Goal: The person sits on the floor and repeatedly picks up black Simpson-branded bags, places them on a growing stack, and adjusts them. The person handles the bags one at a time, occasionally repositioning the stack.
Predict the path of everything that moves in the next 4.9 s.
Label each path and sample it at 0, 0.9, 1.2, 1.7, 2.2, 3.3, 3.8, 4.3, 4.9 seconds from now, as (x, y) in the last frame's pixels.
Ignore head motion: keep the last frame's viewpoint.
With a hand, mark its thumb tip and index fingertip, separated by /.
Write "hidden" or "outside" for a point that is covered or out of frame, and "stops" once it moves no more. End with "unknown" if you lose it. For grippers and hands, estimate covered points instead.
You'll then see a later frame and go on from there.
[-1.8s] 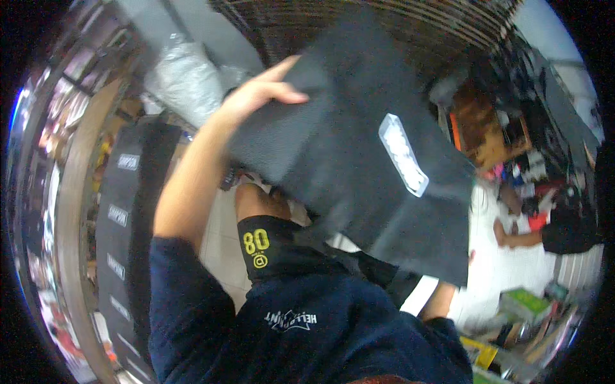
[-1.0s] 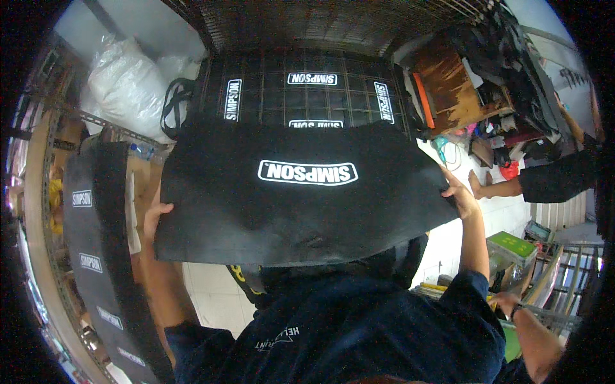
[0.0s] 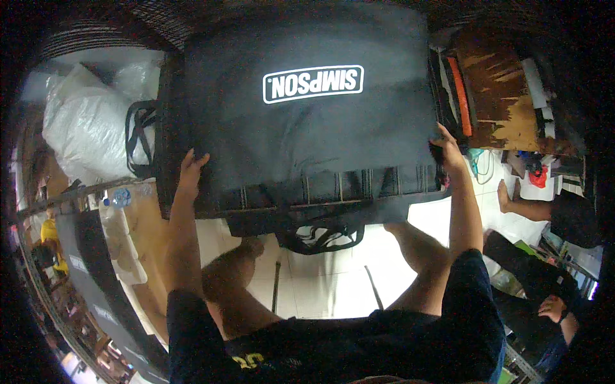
black Simpson tote bag: (309, 101) (310, 97) (299, 98) (304, 95) (306, 96) (305, 99) (319, 112) stops
left hand: (204, 161)/(194, 151) (210, 144)/(203, 144) (207, 140)/(199, 140) (208, 139)/(201, 140) (206, 139)/(200, 138) (216, 130)/(196, 117) (307, 334)/(291, 307) (346, 326)/(339, 300) (346, 327)/(339, 301)
right hand: (434, 142)/(433, 123) (408, 130)/(414, 124) (409, 129)/(412, 123) (410, 130)/(412, 124) (408, 128)/(411, 123) (408, 152)/(416, 141) (421, 257)/(427, 243) (393, 276)/(400, 262) (409, 272)/(413, 265)

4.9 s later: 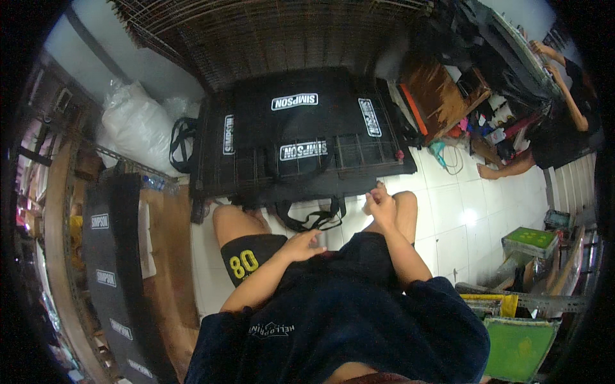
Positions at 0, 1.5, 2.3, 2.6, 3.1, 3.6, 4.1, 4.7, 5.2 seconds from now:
black Simpson tote bag: hidden hidden (532, 51) (532, 51) (532, 51) (485, 57) (408, 126) (309, 186) (302, 139)
left hand: (325, 249)/(319, 231) (326, 249)/(320, 232) (317, 247)/(312, 230) (315, 240)/(309, 224) (323, 200)/(314, 186) (461, 36)/(459, 53) (281, 90)/(285, 49) (183, 191)/(192, 168) (226, 186)/(223, 180)
right hand: (367, 195)/(372, 193) (368, 197)/(372, 193) (484, 138)/(480, 136) (547, 104)/(529, 100) (564, 103)/(525, 67) (498, 97)/(492, 89) (479, 200)/(478, 189) (424, 162)/(415, 141) (389, 151)/(388, 141)

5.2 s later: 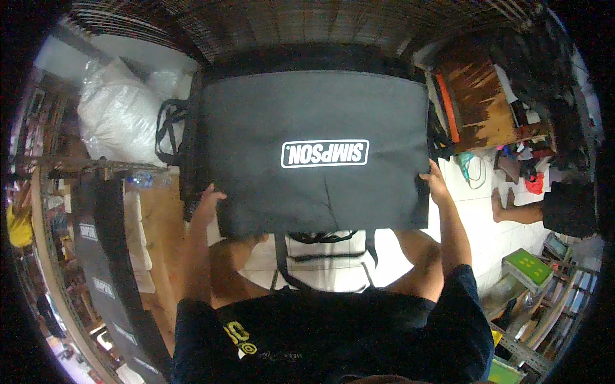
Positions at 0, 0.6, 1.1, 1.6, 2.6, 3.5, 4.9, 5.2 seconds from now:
left hand: (220, 195)/(217, 184) (234, 194)/(230, 187) (241, 188)/(225, 178) (284, 202)/(274, 181) (243, 186)/(226, 182) (230, 188)/(226, 189) (325, 250)/(314, 222) (336, 286)/(336, 261)
right hand: (421, 174)/(421, 158) (406, 172)/(409, 162) (400, 168)/(409, 158) unknown

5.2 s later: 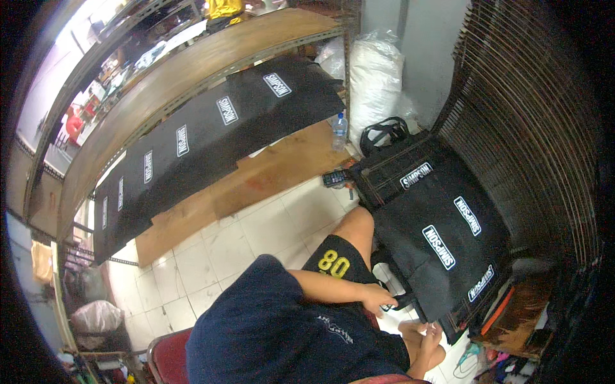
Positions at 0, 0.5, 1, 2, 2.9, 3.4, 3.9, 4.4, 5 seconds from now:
left hand: (375, 316)/(394, 303) (387, 309)/(401, 296) (381, 310)/(393, 298) (373, 300)/(381, 289) (377, 306)/(386, 292) (380, 309)/(389, 294) (381, 309)/(390, 294) (384, 309)/(392, 294) (379, 305)/(387, 292)
right hand: (424, 326)/(431, 322) (413, 340)/(415, 349) (418, 344)/(423, 347) (414, 332)/(422, 340) (414, 343)/(424, 342) (406, 343)/(411, 345) (408, 345)/(410, 350) (416, 345)/(418, 346) (413, 341)/(421, 340)

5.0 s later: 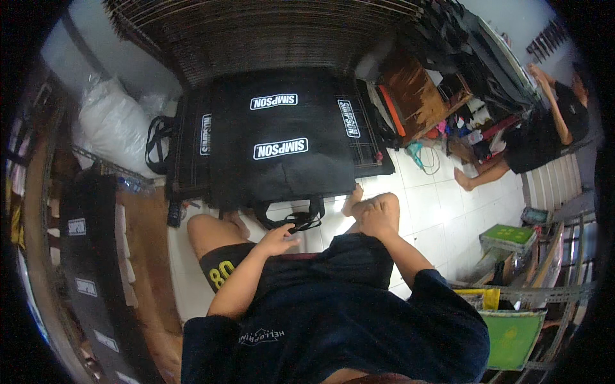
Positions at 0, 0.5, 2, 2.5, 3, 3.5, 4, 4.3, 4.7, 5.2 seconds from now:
black Simpson tote bag: (282, 153) (282, 153) (284, 165) (281, 161) (280, 161) (280, 162) (282, 148) (292, 153) stops
black Simpson tote bag: hidden hidden hidden hidden hidden hidden (488, 56) (488, 56) (463, 54) (531, 216)
left hand: (299, 242)/(293, 225) (299, 243)/(291, 227) (212, 140)/(208, 144) (210, 140)/(207, 142) (208, 140)/(204, 141) (207, 142)/(203, 142) (199, 150)/(195, 146) (214, 155)/(206, 148) (232, 168)/(225, 157) (402, 118)/(400, 96)
right hand: (359, 221)/(363, 212) (356, 226)/(361, 222) (353, 131)/(354, 131) (346, 129)/(352, 129) (343, 128)/(349, 128) (344, 127)/(351, 127) (475, 106)/(464, 98) (541, 112)/(513, 69) (512, 99)/(519, 99) (582, 233)/(584, 230)

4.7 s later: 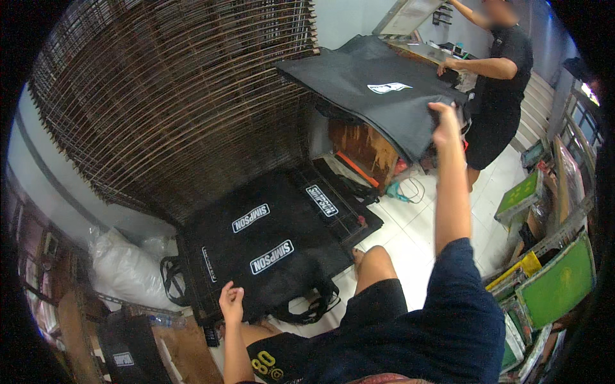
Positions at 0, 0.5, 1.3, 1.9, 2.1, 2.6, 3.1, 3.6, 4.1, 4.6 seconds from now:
black Simpson tote bag: (375, 93) (512, 184) (521, 265) (455, 239) (440, 237) (434, 262) (204, 218) (150, 264) (160, 238) (202, 273)
left hand: (240, 289)/(232, 282) (339, 201)/(330, 183) (463, 240)/(459, 235) (475, 245)/(472, 227) (461, 192)/(453, 181) (417, 173)/(398, 143) (127, 224)/(142, 229) (88, 279)/(92, 283) (107, 252)/(112, 252) (177, 307)/(172, 300)
right hand: (430, 105)/(436, 97) (565, 153)/(565, 148) (565, 174)/(555, 171) (523, 128)/(511, 108) (502, 213)/(503, 190) (409, 334)/(399, 332) (392, 273)/(373, 237) (193, 220)/(184, 207) (185, 198)/(181, 186) (254, 285)/(246, 267)

